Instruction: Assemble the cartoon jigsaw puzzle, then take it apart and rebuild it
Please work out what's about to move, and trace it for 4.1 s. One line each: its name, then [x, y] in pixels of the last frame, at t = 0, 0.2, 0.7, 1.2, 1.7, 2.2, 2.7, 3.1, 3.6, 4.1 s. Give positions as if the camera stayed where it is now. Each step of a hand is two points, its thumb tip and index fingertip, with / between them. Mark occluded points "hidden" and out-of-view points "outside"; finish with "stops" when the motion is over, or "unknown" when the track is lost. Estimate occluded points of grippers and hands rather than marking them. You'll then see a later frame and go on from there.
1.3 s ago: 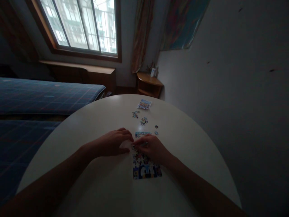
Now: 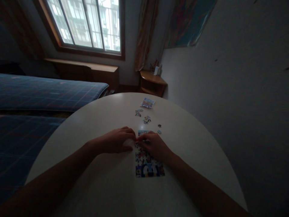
left hand: [130, 149]/[136, 143] [131, 148]/[136, 143] [135, 148]/[137, 145] [134, 147]/[135, 147] [134, 147]/[135, 146] [134, 149]/[137, 144] [134, 148]/[136, 144] [131, 130]/[132, 125] [140, 116]/[142, 110] [134, 125]/[138, 119]
right hand: [138, 142]/[136, 141] [137, 142]/[135, 140] [146, 144]/[143, 142] [144, 145]/[142, 143] [144, 145]/[143, 143] [143, 176]/[139, 147] [144, 181]/[141, 148] [158, 134]/[159, 124] stops

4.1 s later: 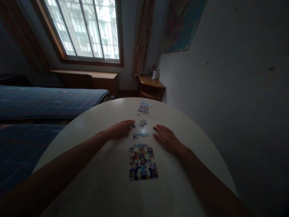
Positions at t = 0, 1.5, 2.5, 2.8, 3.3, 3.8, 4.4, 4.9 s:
dark reddish jigsaw piece: [127, 136] [127, 136] [131, 140] stops
left hand: [130, 129]/[135, 122] [133, 125]/[131, 126] [129, 139]/[129, 140] [130, 140]/[131, 140] [129, 141]/[130, 141] [131, 143]/[134, 142] stops
right hand: [154, 134]/[154, 128] [154, 135]/[154, 128] [138, 146]/[135, 135] [136, 149]/[134, 136] [135, 151]/[132, 138] [137, 150]/[133, 142] [135, 149]/[132, 143] [134, 143]/[134, 143]

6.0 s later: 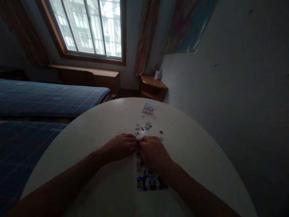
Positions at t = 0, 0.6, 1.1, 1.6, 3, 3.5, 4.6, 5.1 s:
pale blue jigsaw piece: [143, 116] [143, 116] [143, 117] [145, 121] [153, 124] hidden hidden hidden
blue and white jigsaw piece: hidden hidden hidden hidden [150, 124] [150, 123] [147, 140] [148, 141]
left hand: [136, 149]/[139, 147] [138, 147]/[139, 147] [136, 150]/[140, 148] [137, 149]/[139, 147] [137, 147]/[145, 146] [137, 147]/[144, 143] stops
right hand: [139, 146]/[140, 148] [147, 124]/[146, 123] [141, 116]/[142, 115] [145, 122]/[144, 120] [154, 124]/[152, 123] [150, 125]/[149, 124] [150, 140]/[147, 139] [151, 142]/[148, 140]

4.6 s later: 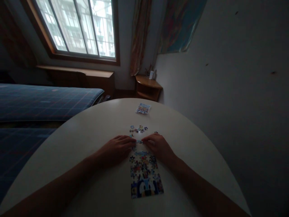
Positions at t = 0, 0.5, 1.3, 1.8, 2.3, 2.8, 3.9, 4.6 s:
right hand: [144, 141]/[141, 141] [145, 143]/[142, 141] [145, 146]/[143, 144] [142, 147]/[142, 143] [142, 145]/[143, 146] [142, 144]/[143, 145] [147, 143]/[143, 137] [142, 145]/[139, 139]

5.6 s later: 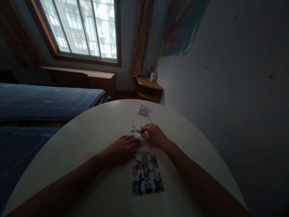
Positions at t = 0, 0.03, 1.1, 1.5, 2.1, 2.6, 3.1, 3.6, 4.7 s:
light blue patterned jigsaw piece: [133, 127] [133, 127] [132, 127] [137, 132] [150, 140] [149, 141] [140, 143] stops
left hand: [136, 151]/[143, 146] [136, 151]/[143, 146] [136, 151]/[142, 146] [137, 152]/[143, 145] [135, 152]/[142, 145] [134, 151]/[140, 146] [132, 148]/[139, 147] [131, 147]/[137, 148] [133, 148]/[140, 146]
right hand: [141, 133]/[140, 134] [140, 132]/[139, 132] [134, 131]/[131, 128] [137, 132]/[137, 132] [150, 140]/[149, 140] [151, 142]/[147, 137] [144, 144]/[140, 142] [142, 144]/[138, 141] [139, 146]/[139, 142]

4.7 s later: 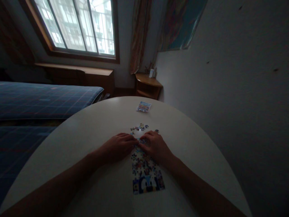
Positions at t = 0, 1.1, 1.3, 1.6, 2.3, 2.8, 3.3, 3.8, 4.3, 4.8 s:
pale multicolored jigsaw piece: hidden hidden hidden [141, 125] [141, 125] [141, 127] [141, 127] [152, 136] stops
right hand: [139, 144]/[139, 140] [146, 143]/[141, 141] [147, 144]/[143, 142] [147, 140]/[143, 139] [147, 124]/[145, 123] [141, 129]/[140, 128] [143, 132]/[141, 130] [154, 136]/[149, 133] [153, 137]/[150, 135] [153, 136]/[148, 135]

